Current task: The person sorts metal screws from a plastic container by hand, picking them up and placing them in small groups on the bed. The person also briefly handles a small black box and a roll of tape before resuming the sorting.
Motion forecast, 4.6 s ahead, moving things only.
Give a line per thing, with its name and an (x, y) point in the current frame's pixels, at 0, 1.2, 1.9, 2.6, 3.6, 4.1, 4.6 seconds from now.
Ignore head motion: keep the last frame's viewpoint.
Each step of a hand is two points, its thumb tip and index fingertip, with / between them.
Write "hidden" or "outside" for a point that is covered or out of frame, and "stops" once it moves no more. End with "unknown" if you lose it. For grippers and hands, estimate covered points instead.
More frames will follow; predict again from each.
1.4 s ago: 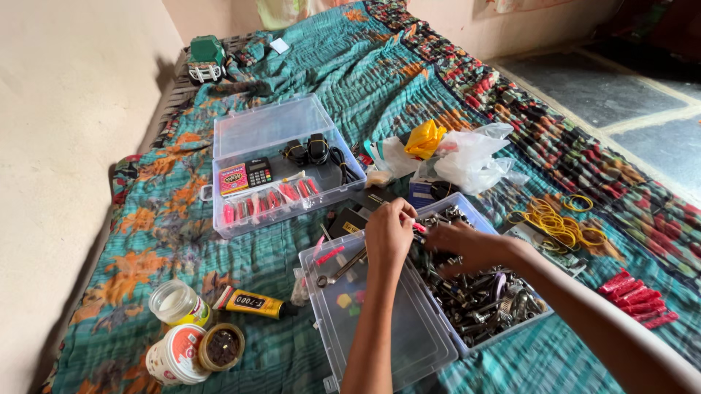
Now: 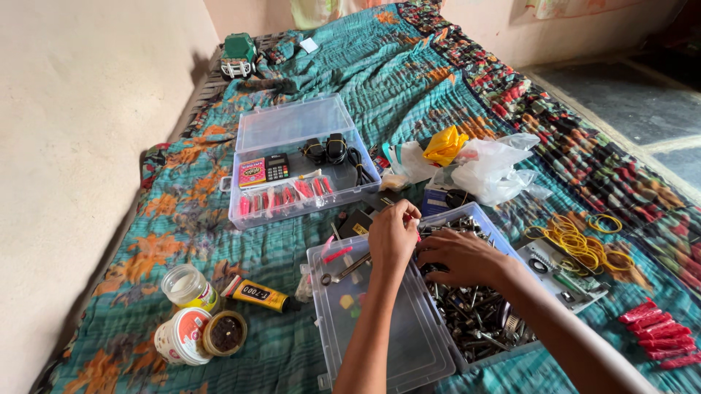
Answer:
left hand: (414, 220)/(414, 216) (414, 217)/(411, 213) (415, 215)/(412, 212) (412, 214)/(409, 209) (412, 212)/(409, 209) (416, 216)/(412, 212) (417, 211)/(408, 203)
right hand: (432, 278)/(419, 264) (436, 258)/(420, 252) (435, 254)/(435, 252) (470, 262)/(449, 267) (430, 270)/(423, 251) (428, 274)/(425, 254) (448, 242)/(444, 233)

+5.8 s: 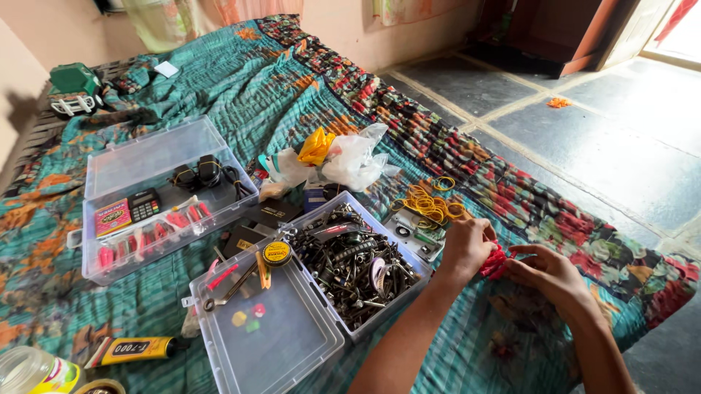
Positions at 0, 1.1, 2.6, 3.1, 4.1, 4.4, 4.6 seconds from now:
black and green packet with barcode: (337, 231) (337, 231) (325, 231) (282, 209) (248, 299) stops
left hand: (498, 245)/(493, 238) (478, 259)/(474, 246) (316, 241)/(313, 225) (281, 228)/(268, 224) (310, 241)/(319, 241) (297, 235)/(306, 225) (300, 241)/(310, 236)
right hand: (516, 261)/(512, 250) (495, 277)/(513, 245) (331, 226)/(336, 228) (348, 207)/(345, 205) (362, 222)/(360, 223) (355, 214)/(348, 214) (325, 225)/(320, 221)

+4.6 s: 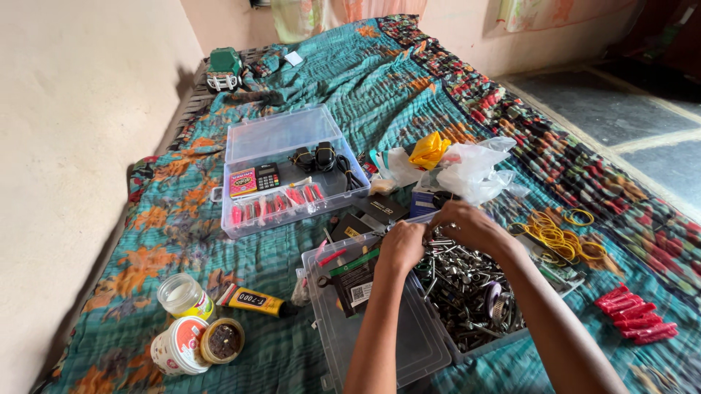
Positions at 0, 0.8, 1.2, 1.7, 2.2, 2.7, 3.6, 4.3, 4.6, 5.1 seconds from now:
red wall plug: hidden hidden (443, 223) (441, 223) (446, 225) (445, 225) (445, 224) (449, 217) (457, 219) (476, 233)
red wall plug: hidden hidden hidden hidden hidden (473, 243) (473, 243) (474, 218) (460, 213) (481, 218)
left hand: (412, 240)/(421, 238) (414, 239)/(421, 227) (441, 231)/(436, 230) (445, 230)/(438, 226) (448, 232)/(442, 228) (448, 231)/(443, 228) (450, 231)/(443, 228) (452, 232)/(448, 228) (456, 231)/(454, 224) (483, 238)/(472, 235)
right hand: (439, 231)/(434, 225) (438, 239)/(430, 232) (454, 220)/(458, 218) (486, 239)/(491, 249) (473, 246)/(480, 256) (474, 236)/(471, 232) (476, 241)/(464, 236) (477, 220)/(475, 209) (461, 223)/(451, 211) (482, 223)/(478, 218)

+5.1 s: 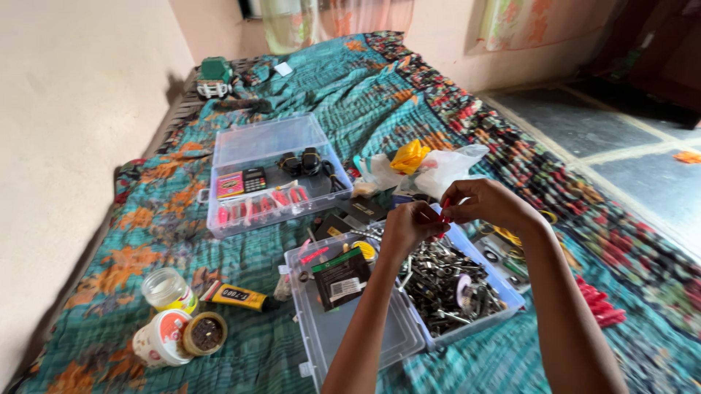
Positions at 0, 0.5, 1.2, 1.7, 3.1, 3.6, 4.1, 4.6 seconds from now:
pile of red wall plugs: (598, 304) (598, 304) (598, 304) (588, 294) (591, 295) (580, 279) (586, 281) (591, 295)
red wall plug: (441, 222) (565, 265) (590, 284) hidden hidden hidden hidden hidden
red wall plug: (446, 208) (575, 263) (596, 288) hidden hidden hidden hidden hidden
left hand: (447, 226)/(438, 224) (577, 275)/(566, 263) (593, 293)/(583, 282) (587, 312)/(561, 272) (607, 274)/(546, 244) (607, 278)/(552, 266) (614, 276)/(559, 262) (614, 253)/(570, 231)
right hand: (446, 212)/(444, 209) (589, 261)/(579, 249) (608, 286)/(599, 283) (611, 288)/(606, 282) (638, 264)/(622, 250) (619, 266)/(591, 252) (599, 277)/(576, 258) (603, 262)/(603, 235)

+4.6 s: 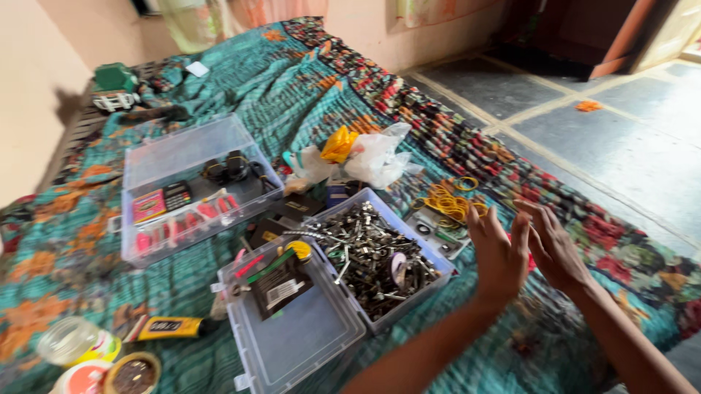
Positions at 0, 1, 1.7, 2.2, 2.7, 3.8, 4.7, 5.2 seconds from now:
small purple and white spool: (400, 268) (374, 257) (384, 253) hidden hidden (337, 272) stops
long metal screw: hidden hidden hidden hidden hidden hidden (351, 214) (353, 197)
left hand: (525, 220)/(489, 205) (351, 218)/(340, 211) (391, 270)/(381, 242) (362, 247)/(379, 237) (345, 228)/(353, 214) (344, 221)/(351, 212) (351, 216)/(348, 213) (349, 208)/(344, 206)
right hand: (521, 229)/(518, 203) (375, 251)/(361, 241) (404, 242)/(401, 229) (390, 287)/(375, 242) (388, 219)/(388, 209) (378, 235)/(375, 228) (385, 214)/(383, 208) (373, 253)/(371, 247)

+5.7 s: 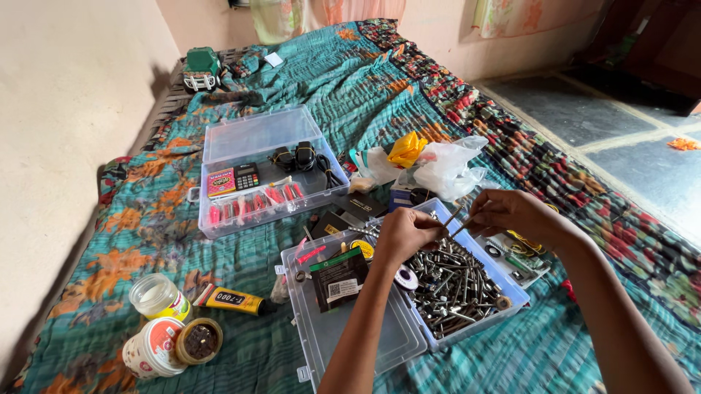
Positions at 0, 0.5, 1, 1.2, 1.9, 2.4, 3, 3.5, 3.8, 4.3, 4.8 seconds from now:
long metal screw: (452, 216) (448, 215) (436, 203) (439, 204) (434, 203) (438, 203) (450, 208) (449, 203) (451, 205) (449, 220) (449, 216)
long metal screw: (462, 227) (452, 212) (440, 201) (441, 202) (437, 202) (440, 201) (453, 205) (451, 200) (453, 203) (453, 218) (452, 214)
long metal screw: hidden hidden hidden hidden hidden (467, 225) (460, 202) (450, 203) (449, 218) (455, 219) (454, 215)
left hand: (444, 230)/(443, 228) (442, 230)/(439, 229) (432, 217)/(429, 216) (433, 218)/(429, 219) (430, 216)/(428, 217) (432, 217)/(433, 216) (441, 220)/(443, 217) (440, 215)/(442, 214) (435, 218)/(435, 213) (442, 221)/(442, 218) (441, 219)/(441, 218)
right hand: (476, 216)/(471, 217) (459, 213)/(454, 210) (474, 286)/(463, 270) (491, 298)/(476, 288) (450, 278)/(459, 268) (480, 219)/(477, 223) (464, 209)/(463, 202) (460, 209)/(451, 203) (462, 219)/(451, 211) (463, 222)/(456, 213) (461, 216)/(455, 211)

